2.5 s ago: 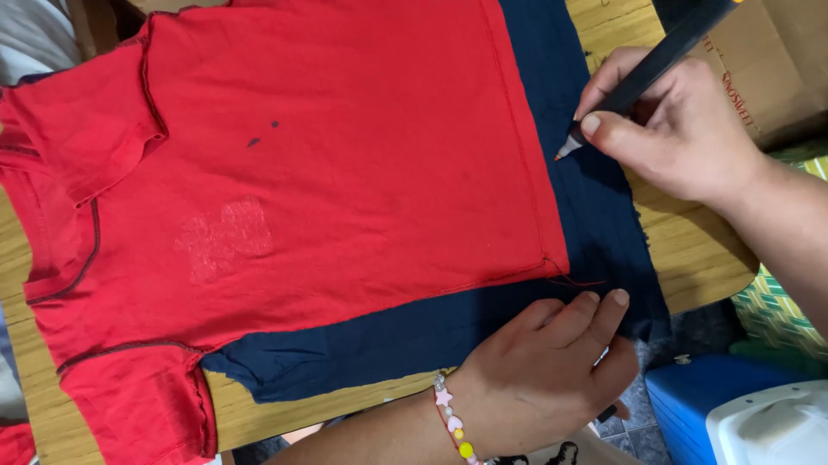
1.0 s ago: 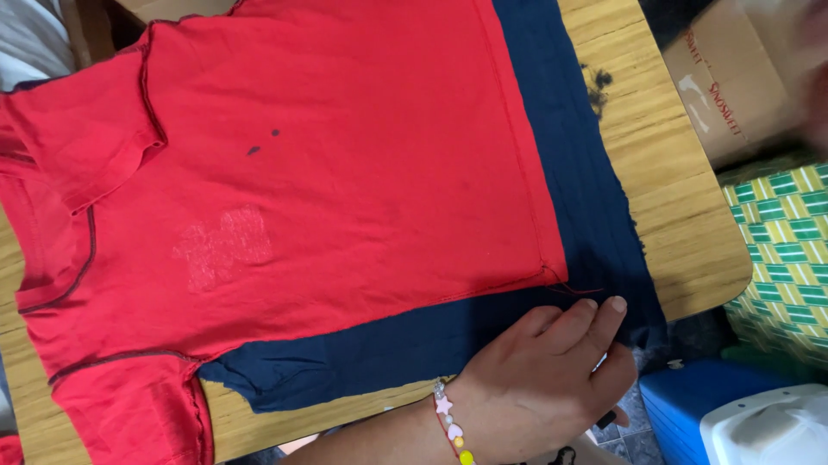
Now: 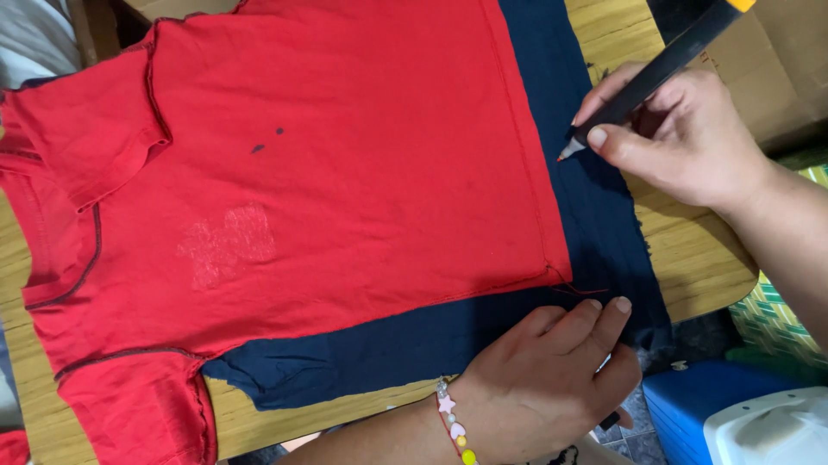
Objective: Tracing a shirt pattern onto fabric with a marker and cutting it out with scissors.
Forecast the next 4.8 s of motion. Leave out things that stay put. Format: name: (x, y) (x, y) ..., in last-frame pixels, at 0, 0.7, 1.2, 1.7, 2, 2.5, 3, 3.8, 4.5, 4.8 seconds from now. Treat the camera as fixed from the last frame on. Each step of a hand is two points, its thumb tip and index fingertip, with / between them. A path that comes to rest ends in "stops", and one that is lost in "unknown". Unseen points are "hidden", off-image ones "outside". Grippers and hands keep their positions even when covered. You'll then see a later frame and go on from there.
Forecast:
black marker with orange end: (653, 78) (646, 67) (635, 50) (621, 37) (618, 27) (608, 9) outside (602, 134) (459, 230) (467, 250)
black marker cap: (609, 420) (610, 418) (609, 422) (608, 425) (608, 424) (607, 426) (607, 429) (331, 367) (150, 326) (149, 347)
red T-shirt: (308, 181) (308, 181) (308, 181) (308, 181) (308, 181) (308, 181) (308, 181) (308, 181) (286, 181) (286, 190)
navy fabric panel: (446, 335) (446, 335) (446, 335) (446, 335) (446, 335) (446, 335) (446, 335) (446, 335) (412, 339) (572, 140)
left hand: (646, 404)/(618, 356) (641, 399)/(620, 356) (637, 401)/(621, 359) (631, 400)/(619, 360) (619, 389)/(617, 362) (613, 386)/(615, 361) (635, 412)/(618, 362) (458, 363)/(470, 304) (189, 313)/(159, 245) (193, 333)/(164, 262)
right hand: (590, 133)/(581, 127) (587, 125)/(575, 120) (580, 108)/(569, 103) (573, 87)/(563, 84) (572, 77)/(561, 74) (564, 56)/(555, 51) (559, 40)/(550, 36) (547, 146)/(555, 87) (443, 302)/(423, 197) (468, 291)/(429, 201)

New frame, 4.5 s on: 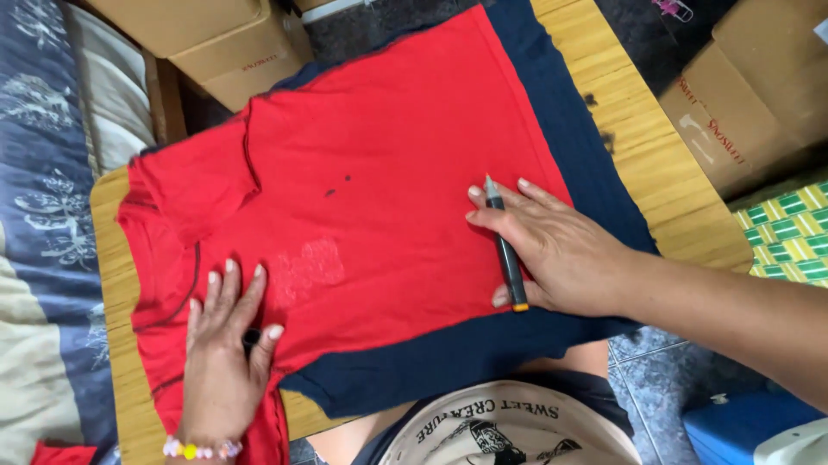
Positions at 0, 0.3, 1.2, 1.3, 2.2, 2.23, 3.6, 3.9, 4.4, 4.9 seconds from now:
black marker with orange end: (506, 245) (515, 261) (620, 35) (617, 41) (602, 41) (603, 39) (577, 4) (571, 1) outside outside
black marker cap: (251, 338) (248, 357) (552, 231) stops
navy fabric panel: (466, 349) (590, 169) (569, 115) stops
left hand: (279, 328)/(260, 271) (281, 346)/(259, 286) (564, 238)/(590, 170) (564, 239)/(590, 168) (565, 234)/(589, 165) stops
right hand: (495, 309)/(476, 219) (517, 297)/(482, 222) (580, 84)/(572, 86) (577, 89)/(569, 91) (567, 87)/(559, 87) (567, 85)/(558, 85) (545, 49)/(539, 49) (541, 42)/(535, 43) (532, 27)/(529, 28) (530, 12)/(527, 12)

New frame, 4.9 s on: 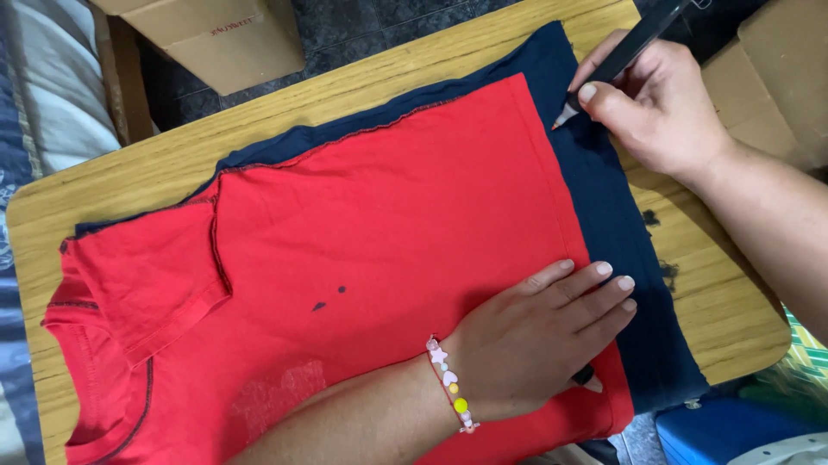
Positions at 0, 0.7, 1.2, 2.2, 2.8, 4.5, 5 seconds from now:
black marker with orange end: (624, 53) (608, 34) (600, 21) (572, 301) (492, 398) hidden outside
black marker cap: (582, 375) (584, 375) (583, 375) (325, 397) outside outside outside
red T-shirt: (353, 315) (353, 315) (353, 315) (369, 325) (339, 353) (244, 463) (266, 415)
navy fabric panel: (612, 223) (612, 223) (612, 223) (611, 211) (602, 289) outside outside
left hand: (602, 383)/(632, 306) (603, 383)/(633, 304) (603, 384)/(633, 307) (361, 384)/(369, 299) outside/(229, 408) outside outside
right hand: (579, 90)/(574, 87) (566, 68)/(560, 69) (562, 56)/(557, 53) (520, 260)/(500, 212) (477, 448)/(453, 372) unknown

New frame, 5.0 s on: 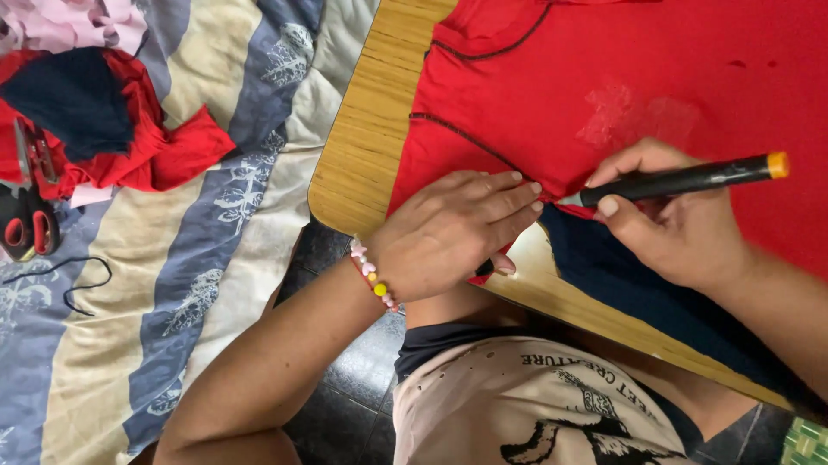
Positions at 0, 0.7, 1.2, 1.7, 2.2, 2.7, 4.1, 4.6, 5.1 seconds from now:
black marker with orange end: (673, 182) (657, 208) (658, 204) (690, 187) (695, 168) (697, 164) (606, 217) (597, 209) (604, 209)
black marker cap: (484, 267) (486, 265) (484, 264) (476, 267) (421, 293) (426, 251) (388, 102) (422, 94) (384, 77)
red T-shirt: (679, 97) (679, 97) (679, 97) (679, 97) (669, 99) (674, 93) (654, 96) (652, 93) (637, 91)
left hand: (518, 266)/(540, 206) (519, 259)/(532, 205) (517, 262)/(532, 203) (510, 267)/(528, 203) (428, 260)/(447, 242) (436, 227)/(441, 228) (426, 106)/(434, 60) (428, 91)/(456, 76) (421, 79)/(415, 80)
right hand: (598, 199)/(597, 185) (584, 214)/(584, 199) (588, 211)/(584, 197) (611, 200)/(615, 191) (630, 175)/(623, 155) (637, 171)/(629, 148) (565, 234)/(560, 175) (556, 221)/(553, 168) (566, 213)/(559, 163)

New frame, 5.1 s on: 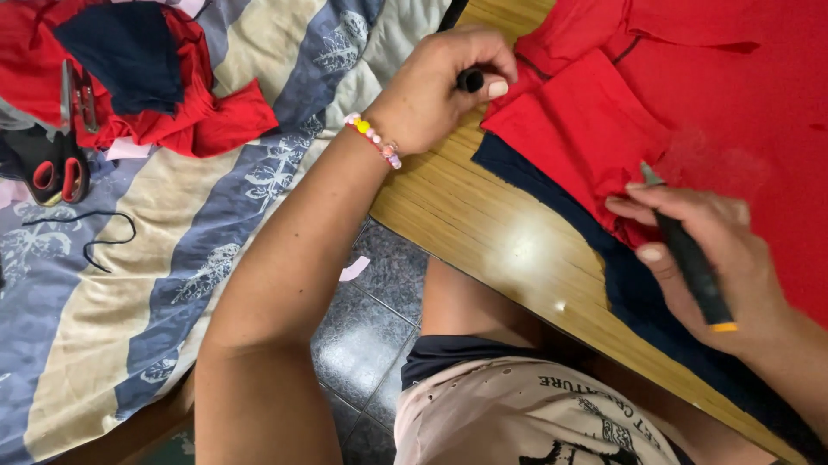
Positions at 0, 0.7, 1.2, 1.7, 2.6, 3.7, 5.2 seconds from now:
black marker with orange end: (686, 249) (575, 103) (565, 110) (564, 115) (644, 130) (656, 158) (582, 149)
black marker cap: (470, 80) (465, 99) (452, 98) (454, 128) (447, 123) (488, 248) (468, 228)
red T-shirt: (737, 136) (706, 128) (698, 130) (689, 123) stops
left hand: (505, 88)/(502, 88) (488, 118)/(481, 111) (492, 114)/(483, 109) (484, 146)/(489, 126) (484, 143)/(490, 118) (516, 230)/(529, 180) (496, 209)/(494, 155)
right hand: (643, 247)/(640, 195) (524, 124)/(515, 113) (518, 126)/(512, 114) (518, 131)/(512, 114) (573, 133)/(567, 107) (599, 154)/(606, 118) (529, 155)/(529, 137)

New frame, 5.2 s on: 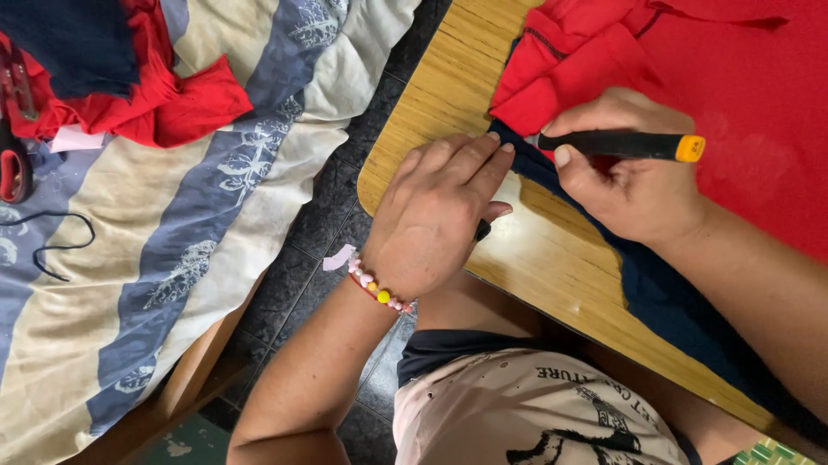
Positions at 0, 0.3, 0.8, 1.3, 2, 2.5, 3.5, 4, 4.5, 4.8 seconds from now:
black marker with orange end: (615, 143) (677, 149) (716, 78) (719, 84) (714, 81) (710, 81) (728, 75) (728, 68) (673, 120) (641, 110)
black marker cap: (481, 229) (483, 231) (504, 253) (500, 230) (500, 226) (484, 188) (490, 97) stops
red T-shirt: (740, 129) (740, 129) (740, 129) outside outside outside (645, 121) (641, 120) (771, 146) (761, 141)
left hand: (512, 207)/(510, 148) (519, 213)/(513, 154) (535, 234)/(546, 178) (538, 209)/(551, 150) (536, 207)/(550, 149) (523, 173)/(545, 114) (519, 111)/(511, 102) (522, 114)/(501, 97) stops
right hand: (554, 149)/(553, 129) (597, 156)/(595, 127) (634, 133)/(709, 46) (659, 108)/(713, 37) (670, 121)/(708, 44) (674, 123)/(703, 47) (672, 105)/(720, 34) (674, 102)/(721, 31) (602, 131)/(591, 109) (573, 136)/(564, 115)

